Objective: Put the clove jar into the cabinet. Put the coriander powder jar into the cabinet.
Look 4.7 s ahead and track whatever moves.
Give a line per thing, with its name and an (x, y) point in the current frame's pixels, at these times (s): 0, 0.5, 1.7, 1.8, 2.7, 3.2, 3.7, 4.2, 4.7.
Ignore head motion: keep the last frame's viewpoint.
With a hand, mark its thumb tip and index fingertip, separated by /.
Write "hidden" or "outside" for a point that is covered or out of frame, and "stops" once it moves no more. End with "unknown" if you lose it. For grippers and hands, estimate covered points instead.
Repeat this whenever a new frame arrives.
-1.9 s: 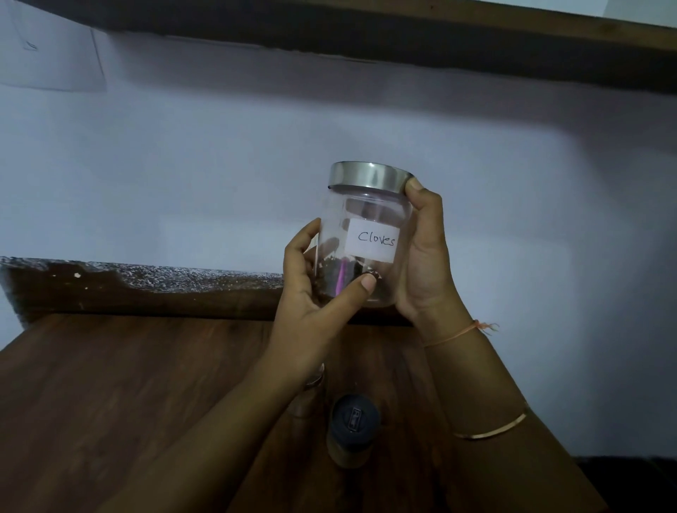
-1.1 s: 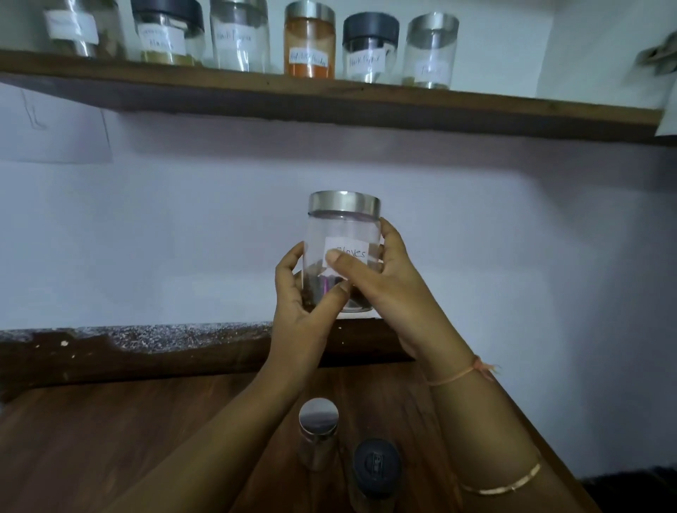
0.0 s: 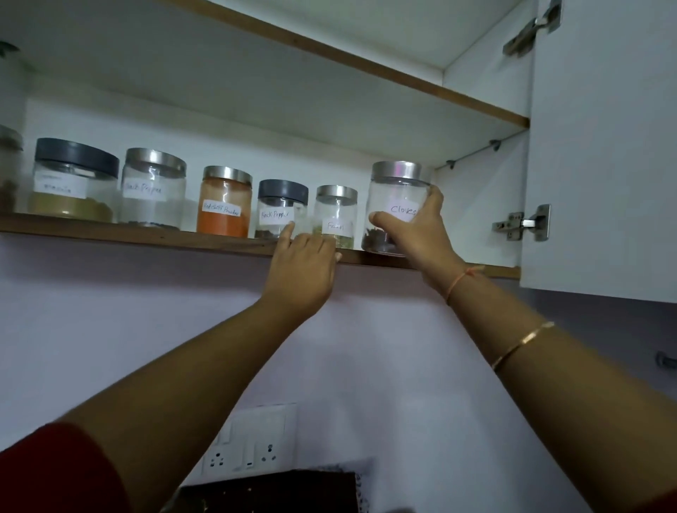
cloves jar with steel lid: (397, 208) (384, 219) stops
coriander powder jar with grey lid: hidden hidden hidden hidden outside outside (286, 507) (318, 482) (329, 485)
left hand: (335, 252)/(327, 241) (329, 248)/(324, 246) (300, 325)/(313, 289) (271, 384)/(286, 350) outside outside (229, 484)/(276, 475) outside/(280, 464) outside/(290, 463)
right hand: (371, 215)/(413, 185) (362, 226)/(403, 206) (366, 260)/(369, 258) (353, 295)/(373, 276) outside outside (325, 454)/(329, 417) (372, 418)/(319, 406) (385, 419)/(331, 405)

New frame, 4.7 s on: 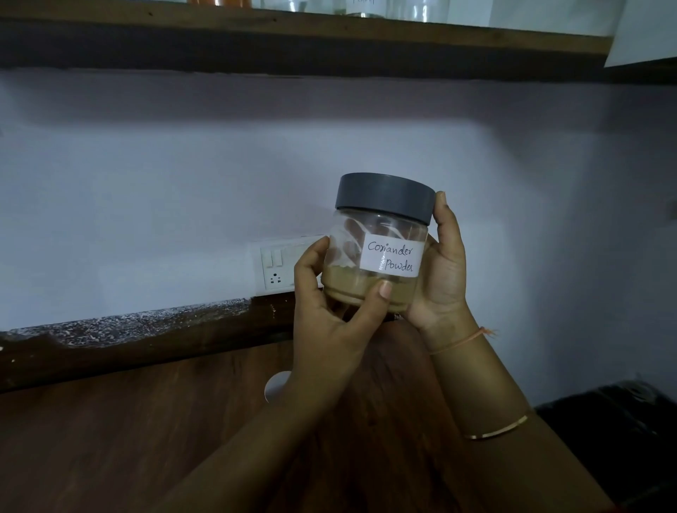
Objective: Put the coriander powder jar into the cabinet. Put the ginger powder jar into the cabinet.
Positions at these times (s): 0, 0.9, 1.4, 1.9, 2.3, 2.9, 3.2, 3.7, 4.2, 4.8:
coriander powder jar with grey lid: (379, 242) (404, 162) outside outside (487, 1) stops
brown ginger powder jar with steel lid: (278, 391) (278, 391) (278, 391) (278, 391) (278, 391) (278, 391) (278, 391) (278, 391) (270, 402) (240, 330)
left hand: (385, 285)/(339, 236) (404, 192)/(362, 158) (430, 35)/outside (423, 27)/(411, 35) (418, 28)/(408, 37) (412, 54)/(416, 26) (371, 153)/(381, 107) (246, 330)/(243, 304) (220, 395)/(217, 371) (223, 327)/(232, 334)
right hand: (430, 200)/(373, 197) (363, 168)/(430, 107) outside outside (461, 14)/outside (466, 31)/(486, 16) (465, 24)/(474, 28) (281, 300)/(304, 278) (256, 402)/(282, 373) (263, 305)/(269, 281)

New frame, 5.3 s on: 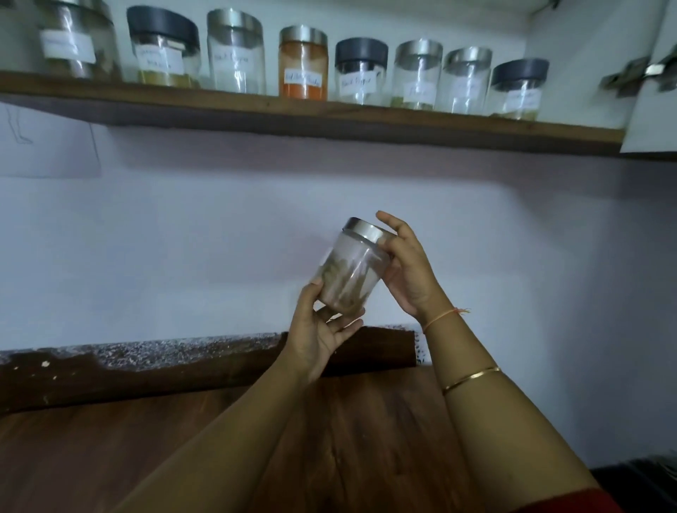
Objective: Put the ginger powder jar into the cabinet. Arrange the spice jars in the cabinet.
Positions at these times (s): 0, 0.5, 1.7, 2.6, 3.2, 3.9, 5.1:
brown ginger powder jar with steel lid: (353, 267) (420, 220) (576, 135) (585, 90) (566, 97) (571, 78) (571, 78)
wide brown spice jar with steel lid: (77, 40) (77, 40) (77, 40) (77, 40) (77, 40) (77, 40) (92, 62)
garam masala jar with grey lid: (165, 48) (165, 48) (165, 48) (165, 48) (165, 48) (165, 48) (156, 69)
left hand: (330, 279)/(341, 282) (442, 267)/(385, 232) (572, 171)/(529, 155) (541, 125)/(537, 125) (541, 127)/(535, 127) (433, 97)/(433, 101) (99, 44)/(79, 13)
right hand: (375, 238)/(373, 217) (451, 182)/(411, 193) (562, 109)/(578, 93) (560, 91)/(597, 75) (536, 111)/(561, 97) (448, 64)/(479, 30) (157, 52)/(162, 44)

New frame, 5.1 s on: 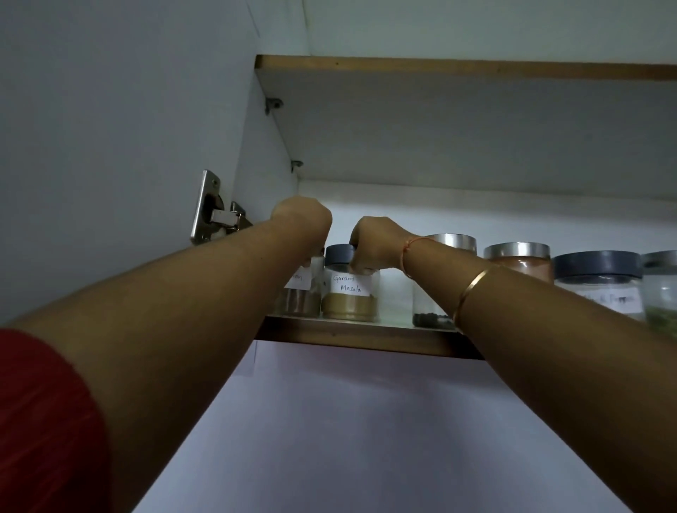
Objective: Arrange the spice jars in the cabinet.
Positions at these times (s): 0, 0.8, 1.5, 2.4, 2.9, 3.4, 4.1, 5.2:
wide brown spice jar with steel lid: (299, 281) (312, 272) (312, 272) (312, 272) (312, 272) (312, 272) (312, 272) hidden
black pepper jar with steel lid: (442, 281) (442, 281) (437, 285) (402, 291) (411, 287) (422, 282) stops
red chilli powder jar: (519, 267) (518, 279) (517, 291) (453, 293) (477, 286) stops
black pepper jar with grey lid: (600, 288) (600, 288) (600, 288) (600, 288) (600, 288) (615, 300) (531, 300) (584, 303)
fennel jar with steel lid: (661, 294) (661, 294) (661, 294) (661, 294) (661, 294) outside (566, 301) hidden
left hand: (306, 263)/(302, 243) (320, 257)/(322, 214) (464, 252)/(445, 242) (417, 263)/(410, 251) (519, 249)/(517, 229) (632, 268)/(595, 267) (533, 279)/(512, 268) outside
right hand: (356, 269)/(359, 259) (366, 235)/(360, 229) (498, 253)/(519, 256) (451, 267)/(441, 269) (552, 226)/(568, 234) (658, 255)/outside (564, 274)/(555, 269) outside

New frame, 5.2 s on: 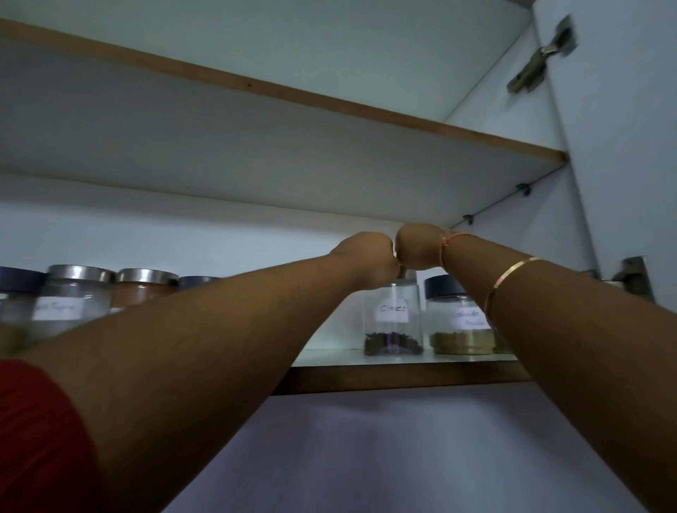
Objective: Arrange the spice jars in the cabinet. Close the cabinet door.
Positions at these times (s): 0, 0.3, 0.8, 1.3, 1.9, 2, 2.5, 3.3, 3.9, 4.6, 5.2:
cloves jar with steel lid: (392, 312) (394, 312) (353, 315) (311, 317) (310, 311) stops
coriander powder jar with grey lid: (459, 315) (463, 317) (409, 318) (359, 319) stops
brown ginger powder jar with steel lid: (503, 325) (503, 325) (503, 325) (503, 325) (503, 325) (503, 325) (539, 324) (412, 318) (406, 316) stops
left hand: (387, 263)/(385, 270) (415, 272)/(393, 274) (378, 284)/(369, 272) (329, 287)/(321, 275) (415, 294)/(408, 285) (461, 314)/(449, 326) (472, 370)/(446, 379) (477, 375)/(452, 363) (472, 372)/(448, 366) (638, 435)/(575, 353) unknown
right hand: (403, 261)/(411, 270) (435, 267)/(442, 278) (400, 290)/(400, 291) (346, 293)/(341, 285) (411, 281)/(417, 289) (438, 284)/(441, 289) (493, 295)/(488, 291) (405, 291)/(411, 298) (412, 285)/(408, 273) (594, 289)/(534, 266) unknown

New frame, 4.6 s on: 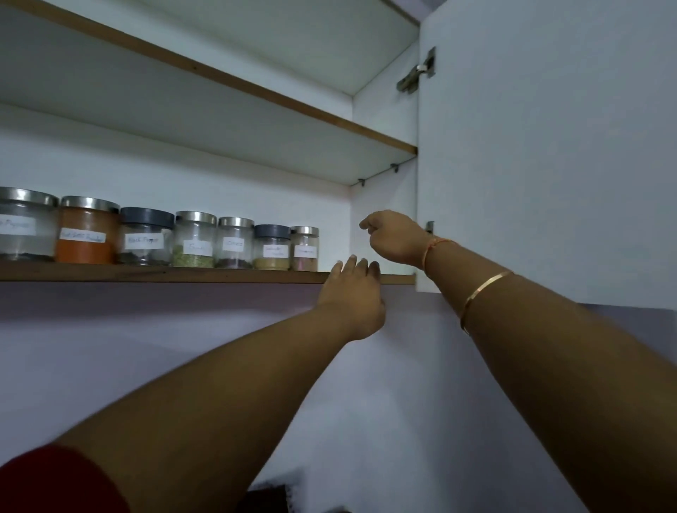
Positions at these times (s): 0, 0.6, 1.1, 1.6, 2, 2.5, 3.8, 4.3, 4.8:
wooden cabinet door, white inside: (548, 153) (548, 153) (563, 115) (569, 98) (494, 67) (353, 126) (337, 104) stops
left hand: (379, 293)/(370, 264) (657, 326)/(609, 227) outside outside (596, 257)/(538, 166) (285, 260)/(252, 219) outside unknown
right hand: (378, 235)/(363, 222) (613, 219)/(607, 203) outside outside (550, 104)/(573, 160) (233, 193)/(304, 149) (19, 139)/(148, 129) unknown

